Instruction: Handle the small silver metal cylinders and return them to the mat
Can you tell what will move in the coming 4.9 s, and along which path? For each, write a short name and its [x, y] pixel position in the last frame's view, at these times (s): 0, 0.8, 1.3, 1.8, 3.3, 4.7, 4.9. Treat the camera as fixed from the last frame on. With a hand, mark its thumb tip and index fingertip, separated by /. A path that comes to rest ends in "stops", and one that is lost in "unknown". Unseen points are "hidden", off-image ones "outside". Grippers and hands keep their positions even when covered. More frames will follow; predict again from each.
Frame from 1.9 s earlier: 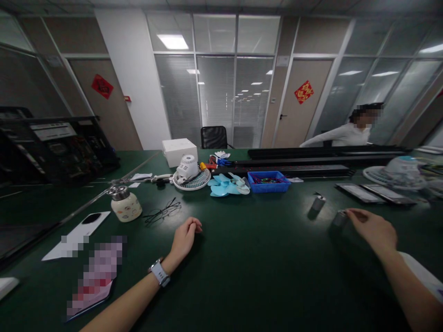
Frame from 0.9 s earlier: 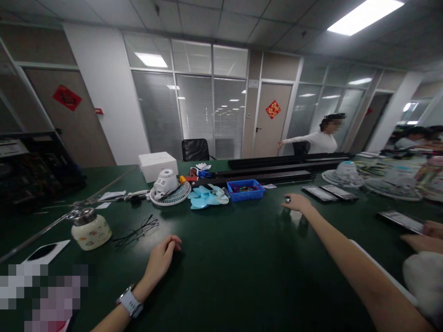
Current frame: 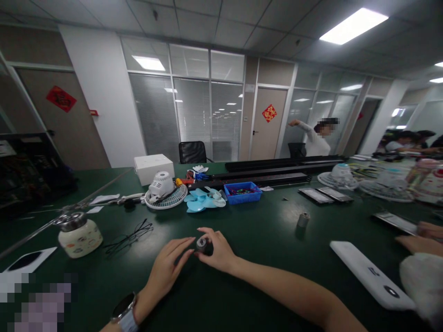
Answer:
small silver metal cylinder: [202, 244] [202, 246] [205, 245] hidden [278, 208] stops
tiny dark screw: hidden [191, 240] [181, 250] [180, 255] hidden hidden hidden
left hand: [191, 254]/[195, 241] [190, 239]/[192, 239] [180, 248]/[182, 244] [166, 246]/[174, 247] [167, 253]/[165, 268] [171, 252]/[168, 268] [171, 252]/[168, 269]
right hand: [198, 257]/[198, 229] [199, 256]/[198, 231] [201, 254]/[197, 236] [275, 210]/[272, 206] [279, 199]/[280, 200] [290, 212]/[299, 199] [298, 218]/[303, 207]

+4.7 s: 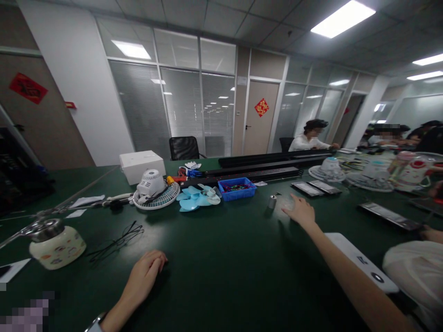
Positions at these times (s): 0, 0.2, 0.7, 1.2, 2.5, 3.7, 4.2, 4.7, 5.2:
small silver metal cylinder: hidden [293, 211] [219, 239] [200, 254] [281, 209] [282, 214] stops
left hand: [162, 256]/[159, 273] [163, 256]/[160, 273] [180, 256]/[183, 242] [195, 251]/[203, 245] [165, 243]/[169, 243] [160, 240]/[166, 246] [161, 241]/[167, 245] stops
right hand: [283, 206]/[291, 194] [290, 212]/[296, 201] [211, 251]/[213, 222] [188, 270]/[190, 233] [273, 211]/[281, 200] [270, 207]/[269, 206] [287, 203]/[289, 203] stops

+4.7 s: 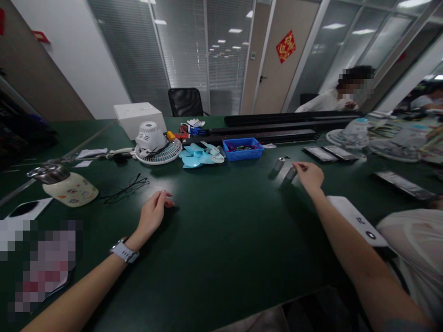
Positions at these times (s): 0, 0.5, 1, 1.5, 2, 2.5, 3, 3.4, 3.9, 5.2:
small silver metal cylinder: [278, 165] [278, 165] [278, 165] [278, 165] [277, 163] [205, 199] [205, 202] [198, 201] [206, 199] [276, 165]
tiny dark screw: hidden hidden hidden hidden hidden hidden hidden [190, 191] [178, 208] [175, 205]
left hand: [167, 192]/[172, 196] [167, 193]/[172, 196] [167, 193]/[173, 197] [169, 194]/[173, 197] [169, 195]/[173, 197] [189, 203]/[189, 193] [198, 200]/[200, 193] [187, 192]/[176, 186] [178, 207]/[172, 197] [156, 205]/[156, 217]
right hand: [295, 164]/[296, 164] [297, 164]/[298, 165] [296, 166]/[297, 165] [293, 163]/[304, 152] [275, 164]/[277, 159] [200, 206]/[195, 193] [199, 210]/[197, 190] [197, 210]/[195, 191] [204, 207]/[201, 197] [177, 206]/[176, 205]

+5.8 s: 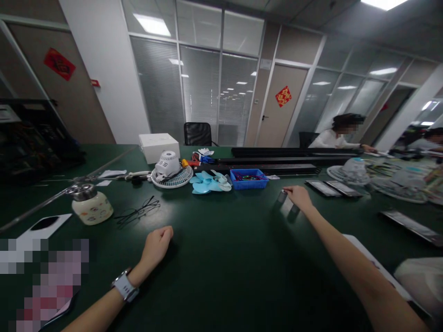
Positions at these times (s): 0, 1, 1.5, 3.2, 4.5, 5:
small silver metal cylinder: [294, 210] [297, 206] [221, 229] [279, 206] [291, 207] [291, 207]
left hand: [170, 230]/[167, 241] [173, 230]/[168, 242] [189, 235]/[196, 231] [178, 225]/[179, 222] [175, 223]/[176, 225] [177, 223]/[178, 227]
right hand: [287, 190]/[283, 189] [293, 207]/[297, 200] [218, 238]/[217, 217] [261, 210]/[264, 198] [299, 200]/[297, 197] [296, 197]/[294, 197]

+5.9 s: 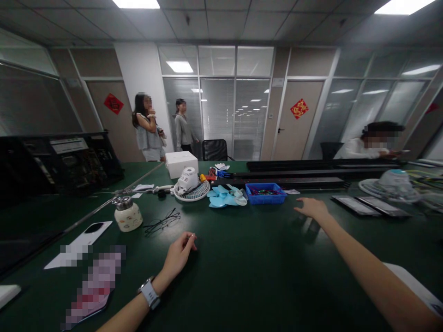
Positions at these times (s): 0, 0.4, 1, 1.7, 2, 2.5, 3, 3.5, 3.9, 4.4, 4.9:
small silver metal cylinder: [300, 213] [298, 212] [212, 250] [210, 248] [218, 242] [303, 213] stops
tiny dark screw: hidden hidden hidden [203, 235] [197, 245] [195, 246] [194, 246] [249, 207] [304, 206] hidden hidden
left hand: [195, 236]/[196, 240] [195, 236]/[196, 240] [208, 252]/[214, 243] [199, 235]/[193, 236] [197, 242]/[192, 242] [197, 243]/[194, 239] [185, 229]/[187, 234] [185, 229]/[187, 235] [187, 230]/[188, 235] stops
right hand: [296, 207]/[297, 201] [296, 215]/[294, 211] [208, 257]/[204, 242] [206, 258]/[206, 242] [214, 250]/[216, 237] [298, 212]/[300, 209] [205, 244]/[206, 233] [252, 209]/[251, 209] [307, 206]/[307, 207] [306, 206]/[306, 206] [311, 224]/[315, 215]

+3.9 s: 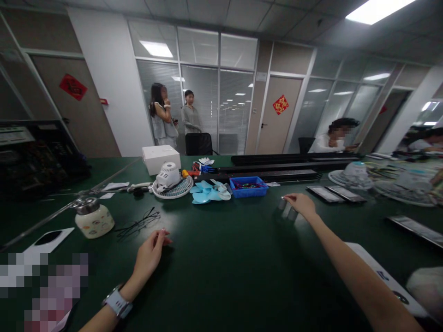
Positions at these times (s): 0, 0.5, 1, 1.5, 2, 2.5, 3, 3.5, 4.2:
small silver metal cylinder: [293, 214] [293, 214] [294, 212] [205, 247] [192, 253] [189, 251] [286, 215] [291, 219] [291, 219]
tiny dark screw: hidden hidden hidden hidden hidden [177, 246] [176, 245] [174, 244] [255, 203]
left hand: [166, 230]/[169, 235] [167, 232]/[168, 236] [168, 233]/[170, 235] [194, 254]/[200, 241] [187, 242]/[185, 245] [177, 242]/[171, 242] [178, 242]/[174, 239] [166, 231]/[167, 228] [166, 231]/[166, 232]
right hand: [286, 197]/[286, 198] [285, 197]/[285, 197] [289, 214]/[292, 205] [199, 256]/[197, 236] [186, 264]/[186, 240] [187, 264]/[186, 242] [280, 219]/[282, 209] [208, 247]/[206, 234] [257, 206]/[253, 204]

